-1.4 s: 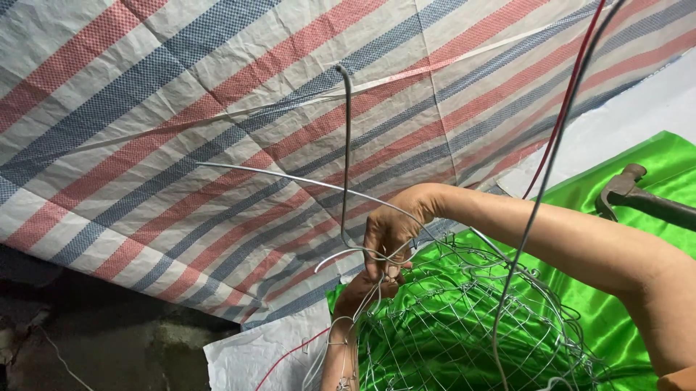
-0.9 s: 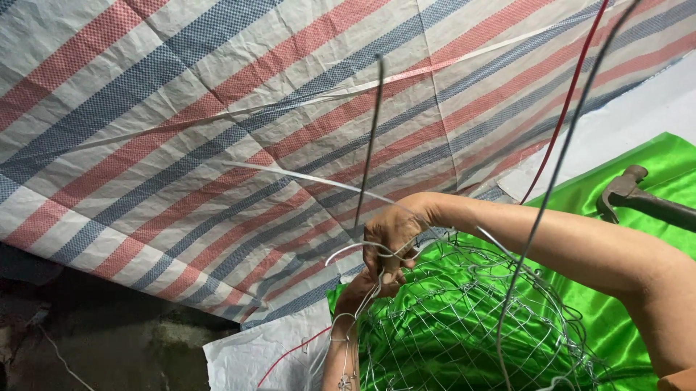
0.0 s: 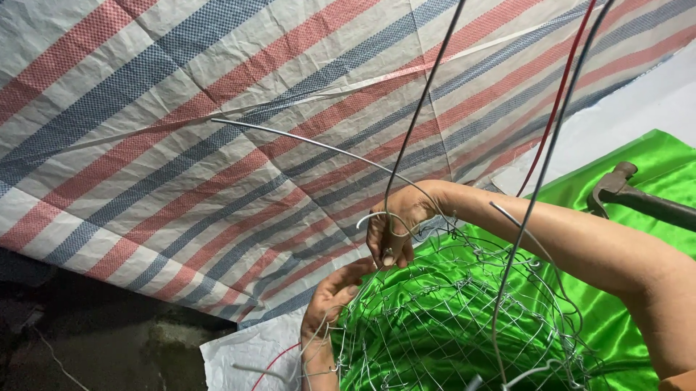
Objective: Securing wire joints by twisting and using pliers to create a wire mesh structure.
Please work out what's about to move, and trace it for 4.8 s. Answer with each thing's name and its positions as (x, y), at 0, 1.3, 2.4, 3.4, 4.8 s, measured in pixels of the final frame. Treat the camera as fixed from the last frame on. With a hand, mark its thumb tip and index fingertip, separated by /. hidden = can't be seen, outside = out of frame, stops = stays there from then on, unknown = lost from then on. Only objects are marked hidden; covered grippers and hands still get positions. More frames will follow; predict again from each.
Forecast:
left hand: (355, 299)/(364, 269) (361, 288)/(372, 271) (369, 274)/(365, 291) (377, 253)/(372, 258) (373, 245)/(368, 236)
right hand: (392, 264)/(385, 266) (393, 262)/(385, 261) (406, 241)/(399, 242) (400, 248)/(393, 247) (399, 239)/(384, 240)

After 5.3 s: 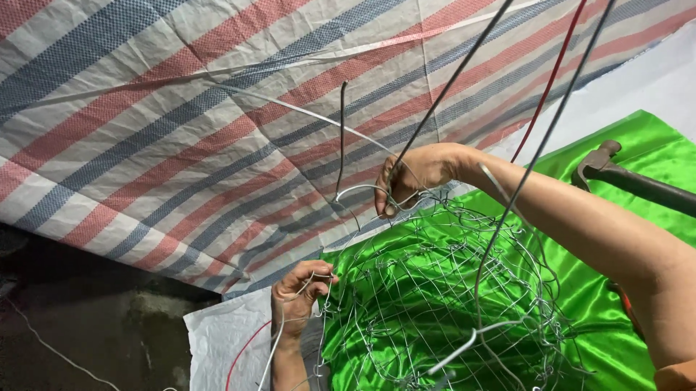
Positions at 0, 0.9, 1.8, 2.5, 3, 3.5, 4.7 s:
left hand: (326, 285)/(324, 270) (309, 275)/(334, 248) (323, 237)/(331, 232) (291, 217)/(311, 222) (325, 269)/(330, 246) (336, 274)/(335, 264) (391, 219)/(399, 216)
right hand: (394, 210)/(379, 214) (397, 214)/(385, 215) (399, 212)/(386, 212) (397, 218)/(386, 215) (411, 211)/(392, 210) (405, 196)/(382, 199) (424, 199)/(421, 212)

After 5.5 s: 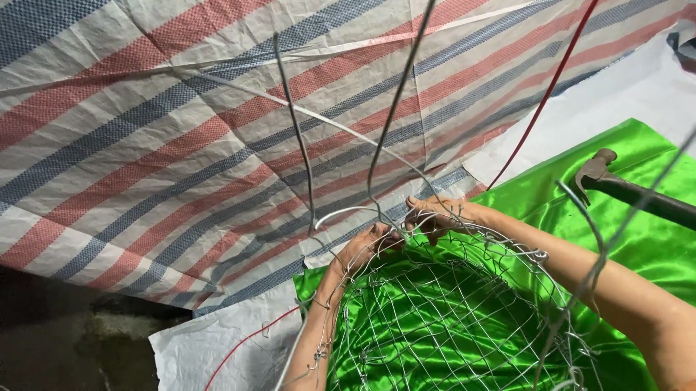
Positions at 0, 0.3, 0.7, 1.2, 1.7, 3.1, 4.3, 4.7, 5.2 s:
wire mesh basket: (446, 313) (452, 311) (458, 305) (447, 315) (447, 307) (443, 311) (435, 315) (427, 322) (423, 338)
left hand: (381, 226)/(397, 235) (380, 229)/(393, 237) (376, 245)/(383, 238) (380, 241)/(394, 233) (375, 237)/(390, 233) (392, 257)/(406, 246) (377, 252)/(382, 255) (261, 271)/(268, 260) (197, 374)/(200, 359)
right hand: (410, 200)/(417, 235) (403, 200)/(419, 229) (403, 195)/(414, 227) (409, 204)/(417, 224) (422, 213)/(425, 236) (431, 217)/(438, 236) (421, 216)/(424, 246) (454, 175)/(441, 199) (515, 153)/(500, 168)

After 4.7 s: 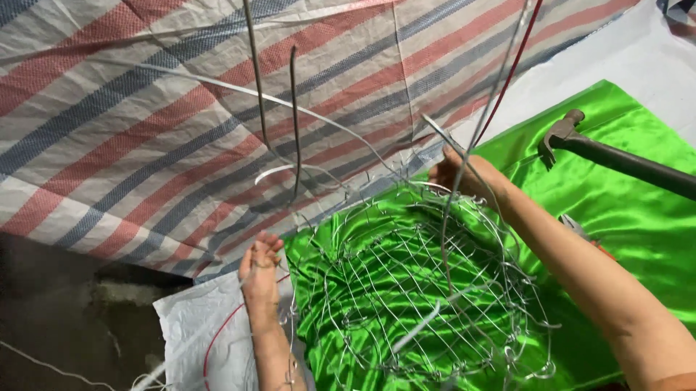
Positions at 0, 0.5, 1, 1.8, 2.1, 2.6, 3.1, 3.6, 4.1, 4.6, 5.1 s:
wire mesh basket: (415, 288) (405, 297) (405, 297) (401, 295) (412, 310) (411, 308) (411, 304) stops
left hand: (257, 246)/(263, 235) (195, 336)/(197, 323) outside (189, 254)/(188, 243) (294, 215)/(291, 191) (335, 229)/(337, 191) (343, 212)/(341, 182) (341, 189)/(343, 182) (325, 177)/(326, 174) (330, 185)/(333, 181) (332, 183)/(334, 178)
right hand: (442, 147)/(431, 172) (498, 120)/(484, 136) (493, 121)/(480, 121) (360, 107)/(360, 138) (328, 117)/(359, 167) (325, 133)/(343, 183) (331, 101)/(351, 175) (368, 85)/(384, 160) (405, 80)/(408, 151) (386, 146)/(374, 169) (424, 166)/(416, 180)

